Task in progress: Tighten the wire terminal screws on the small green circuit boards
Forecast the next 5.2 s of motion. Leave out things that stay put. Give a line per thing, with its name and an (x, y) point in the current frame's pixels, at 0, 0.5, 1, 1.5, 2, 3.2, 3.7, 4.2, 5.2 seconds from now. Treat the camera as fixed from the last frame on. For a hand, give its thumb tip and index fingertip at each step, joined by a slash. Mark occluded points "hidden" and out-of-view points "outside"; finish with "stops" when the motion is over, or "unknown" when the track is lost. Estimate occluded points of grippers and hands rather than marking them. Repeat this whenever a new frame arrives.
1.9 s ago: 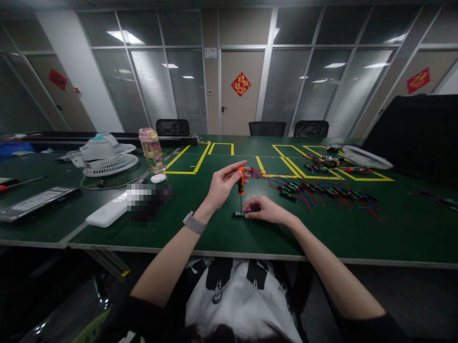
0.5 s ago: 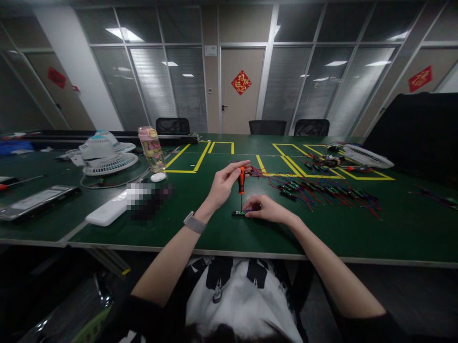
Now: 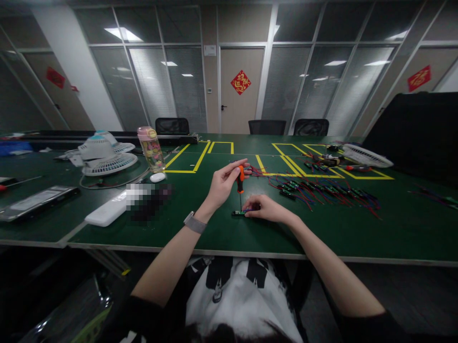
left hand: (242, 169)/(248, 161) (239, 169)/(245, 160) (240, 170)/(246, 160) (239, 169)/(247, 160) (241, 170)/(244, 164) (239, 168)/(246, 158) (235, 166)/(242, 157) (238, 167)/(246, 160) (248, 177)/(251, 165)

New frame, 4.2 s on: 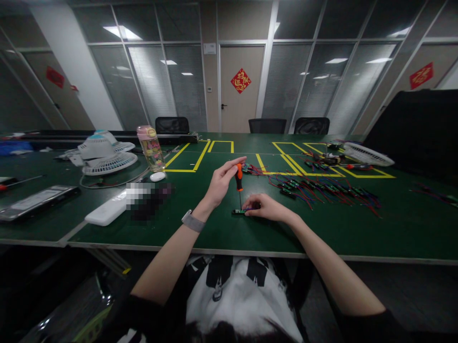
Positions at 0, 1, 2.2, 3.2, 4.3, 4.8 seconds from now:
left hand: (238, 166)/(245, 158) (248, 176)/(251, 163) (241, 168)/(249, 160) (242, 170)/(247, 162) (238, 166)/(246, 159) (238, 167)/(245, 157)

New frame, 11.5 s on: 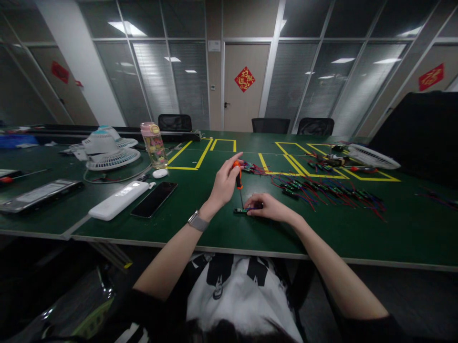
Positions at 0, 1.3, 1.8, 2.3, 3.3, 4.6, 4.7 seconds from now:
left hand: (240, 165)/(245, 154) (240, 167)/(235, 157) (240, 168)/(236, 157) (248, 172)/(251, 159) (246, 168)/(246, 162) (243, 167)/(241, 160) (242, 167)/(240, 163)

